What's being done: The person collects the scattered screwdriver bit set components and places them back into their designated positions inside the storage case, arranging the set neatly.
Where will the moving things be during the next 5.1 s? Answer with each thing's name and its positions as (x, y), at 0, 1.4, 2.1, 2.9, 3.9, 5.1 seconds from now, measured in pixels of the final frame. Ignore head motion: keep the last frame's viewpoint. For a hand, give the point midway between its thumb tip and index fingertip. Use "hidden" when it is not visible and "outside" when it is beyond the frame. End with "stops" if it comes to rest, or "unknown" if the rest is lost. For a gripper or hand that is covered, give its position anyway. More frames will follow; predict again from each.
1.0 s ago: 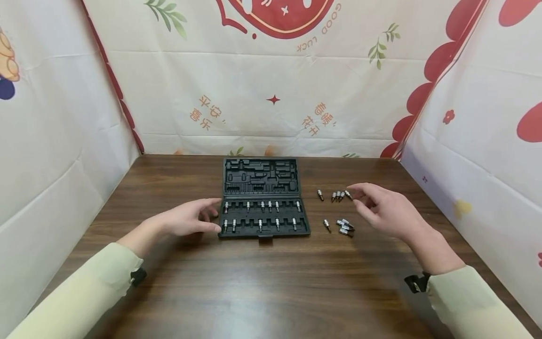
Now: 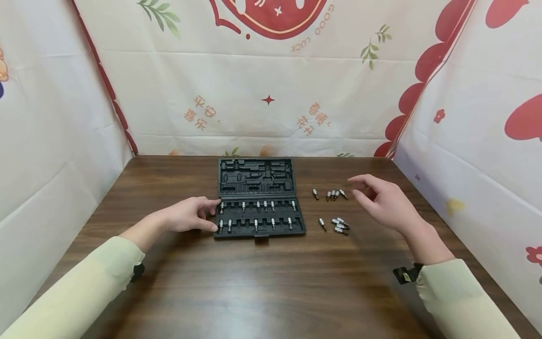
silver screwdriver bit socket: (343, 194) (343, 194) (343, 193) (347, 194) (349, 194) (343, 179)
right hand: (359, 189) (360, 185) (355, 193) (353, 195) (358, 194) (354, 178)

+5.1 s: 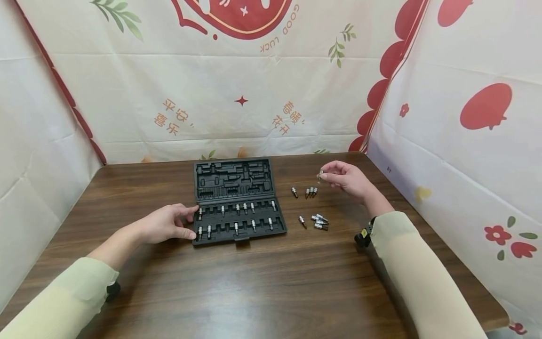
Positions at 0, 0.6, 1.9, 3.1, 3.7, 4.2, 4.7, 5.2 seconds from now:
silver screwdriver bit socket: (319, 176) (301, 175) (265, 176) (229, 185) (213, 192) (207, 206) (206, 211) (207, 212)
right hand: (330, 174) (312, 174) (276, 174) (238, 182) (221, 189) (216, 202) (215, 209) (215, 208)

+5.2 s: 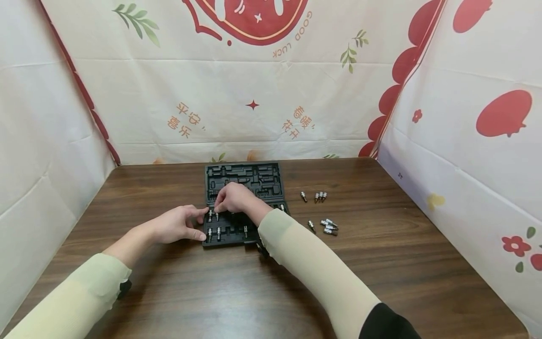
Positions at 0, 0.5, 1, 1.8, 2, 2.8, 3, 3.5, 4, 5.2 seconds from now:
right hand: (225, 210) (230, 210) (231, 204) (226, 211) (228, 210) (229, 215) (228, 215) (229, 208) (232, 206) (238, 213)

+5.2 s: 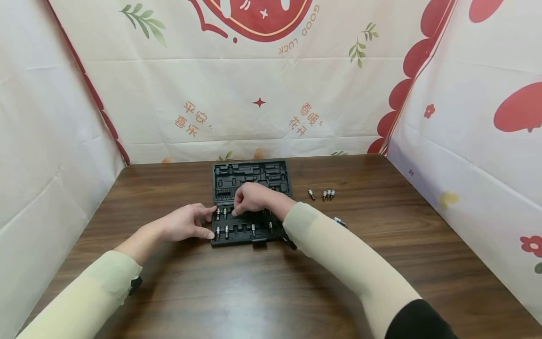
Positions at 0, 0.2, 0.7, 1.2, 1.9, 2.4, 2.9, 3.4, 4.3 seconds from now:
right hand: (245, 212) (258, 224) (272, 234) (294, 215) (336, 193) (347, 192) (340, 191) (344, 198) (347, 198)

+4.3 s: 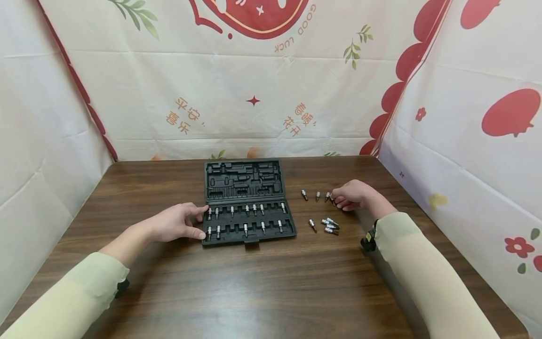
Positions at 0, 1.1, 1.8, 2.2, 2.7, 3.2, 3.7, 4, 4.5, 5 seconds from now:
silver screwdriver bit socket: (333, 199) (332, 190) (308, 177) (293, 177) (275, 181) (255, 188) (240, 196) (236, 198) (226, 206) (224, 211)
right hand: (340, 198) (341, 188) (317, 176) (303, 176) (284, 179) (265, 186) (250, 191) (245, 195) (235, 203) (235, 207)

